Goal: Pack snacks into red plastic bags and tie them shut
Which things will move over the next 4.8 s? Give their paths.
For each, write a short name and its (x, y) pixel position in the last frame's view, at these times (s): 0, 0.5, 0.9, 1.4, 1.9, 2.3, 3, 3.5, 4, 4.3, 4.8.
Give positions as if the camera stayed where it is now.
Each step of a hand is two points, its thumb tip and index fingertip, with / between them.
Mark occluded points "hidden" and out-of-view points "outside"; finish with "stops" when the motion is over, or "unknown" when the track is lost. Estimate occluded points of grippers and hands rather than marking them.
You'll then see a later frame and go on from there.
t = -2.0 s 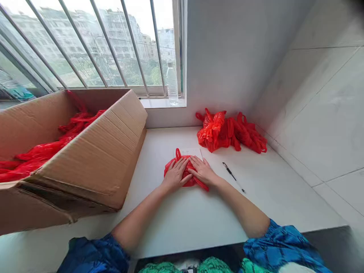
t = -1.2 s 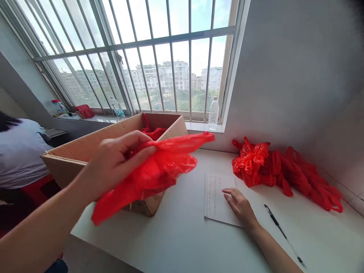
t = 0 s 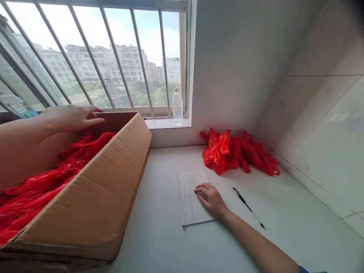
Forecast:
red plastic bag: (220, 151) (220, 151) (221, 150) (228, 154) (204, 196) (201, 195) (197, 195) (198, 190) (196, 201) (194, 202) (196, 212)
right hand: (199, 195)/(195, 193) (209, 182)/(206, 180) (231, 138)/(234, 139) (240, 154)/(234, 150) (242, 176)/(235, 172) (209, 195)/(212, 189) (226, 190)/(224, 189) (226, 182)/(227, 188) (213, 197)/(206, 194) (207, 207)/(214, 210) (208, 217)/(207, 211)

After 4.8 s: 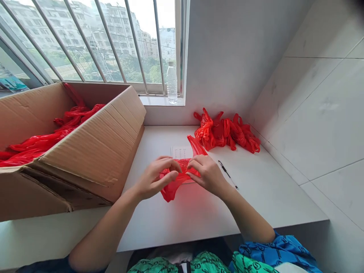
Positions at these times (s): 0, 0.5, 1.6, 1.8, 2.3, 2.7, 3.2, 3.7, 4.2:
red plastic bag: (180, 173) (189, 160) (189, 166) stops
small patterned snack packets: hidden hidden (191, 162) (199, 157) (186, 163) (185, 164) (186, 164) (185, 161) (189, 161)
left hand: (177, 173)/(179, 178) (182, 172)/(183, 167) (180, 166)/(177, 158) (180, 162)/(179, 158) (180, 160)/(178, 167) (180, 161)/(179, 166) (183, 163)/(181, 167) (179, 161)/(179, 163) (175, 163)/(177, 159)
right hand: (188, 174)/(188, 171) (191, 173)/(190, 158) (203, 155)/(201, 156) (200, 152)/(197, 152) (189, 158)/(189, 166) (187, 162)/(186, 164) (190, 158)/(187, 164) (189, 161)/(189, 161) (193, 158)/(194, 158)

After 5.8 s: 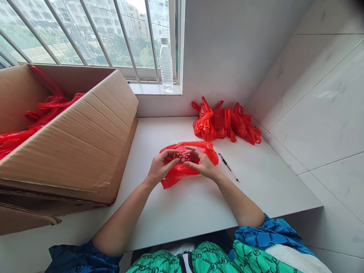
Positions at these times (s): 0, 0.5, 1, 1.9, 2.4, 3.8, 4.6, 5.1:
left hand: (180, 160)/(180, 153) (180, 160)/(181, 156) (184, 167)/(183, 165) (184, 162)/(183, 159) (181, 159)/(180, 166) (184, 166)/(186, 163) (180, 158)/(178, 162) (171, 154)/(173, 148)
right hand: (185, 164)/(184, 149) (186, 161)/(186, 153) (202, 152)/(197, 152) (192, 157)/(190, 149) (191, 158)/(187, 152) (191, 159)/(183, 155) (186, 161)/(186, 163) (194, 155)/(191, 152)

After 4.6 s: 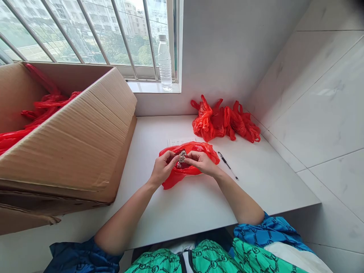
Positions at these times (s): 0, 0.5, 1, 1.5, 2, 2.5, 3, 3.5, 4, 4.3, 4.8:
red plastic bag: (187, 162) (186, 162) (187, 162) (186, 153) (186, 151) (179, 155) (178, 158) (178, 159) (179, 161) (178, 162) (177, 158)
left hand: (179, 157)/(177, 161) (171, 153)/(173, 147) (167, 178)/(160, 182) (148, 139)/(148, 139) (151, 121)/(138, 100) (158, 122)/(161, 113) (166, 126)/(168, 126) (176, 136)/(171, 127) (184, 144)/(182, 138) (181, 142)/(182, 142) (158, 130)/(153, 127)
right hand: (185, 160)/(185, 162) (193, 153)/(190, 150) (214, 160)/(212, 155) (222, 129)/(224, 122) (239, 101)/(227, 114) (191, 142)/(189, 110) (184, 125)/(182, 117) (187, 122)/(176, 132) (186, 128)/(181, 137) (181, 140)/(173, 134) (206, 162)/(198, 151)

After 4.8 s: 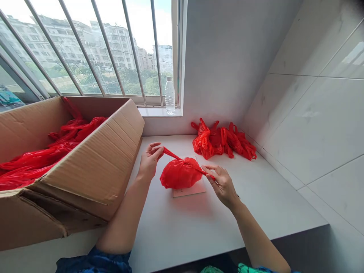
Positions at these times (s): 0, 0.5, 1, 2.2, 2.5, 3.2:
red plastic bag: (181, 173) (187, 177) (184, 178) stops
left hand: (165, 148)/(161, 145) (181, 176)/(176, 165) (182, 173)/(179, 163) (182, 175)/(179, 165) (182, 175)/(179, 166) (181, 175)/(182, 170)
right hand: (207, 177)/(200, 166) (198, 185)/(199, 160) (182, 182)/(185, 160) (182, 183)/(183, 167) (182, 182)/(183, 167) (182, 181)/(182, 171)

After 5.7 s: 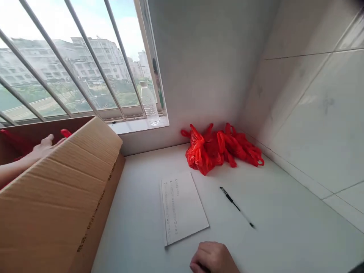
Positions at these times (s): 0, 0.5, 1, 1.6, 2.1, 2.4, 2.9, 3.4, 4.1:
red plastic bag: (198, 154) (198, 154) (198, 154) (199, 154) (176, 196) (179, 195) (182, 193) (184, 197) (185, 194)
right hand: (191, 265)/(196, 270) (195, 264)/(196, 267) (200, 243)/(196, 238) (197, 145)/(196, 145) (191, 204)/(188, 201) (188, 213)/(193, 213) (199, 198)/(197, 200) (190, 209)/(191, 201) (221, 184)/(221, 185)

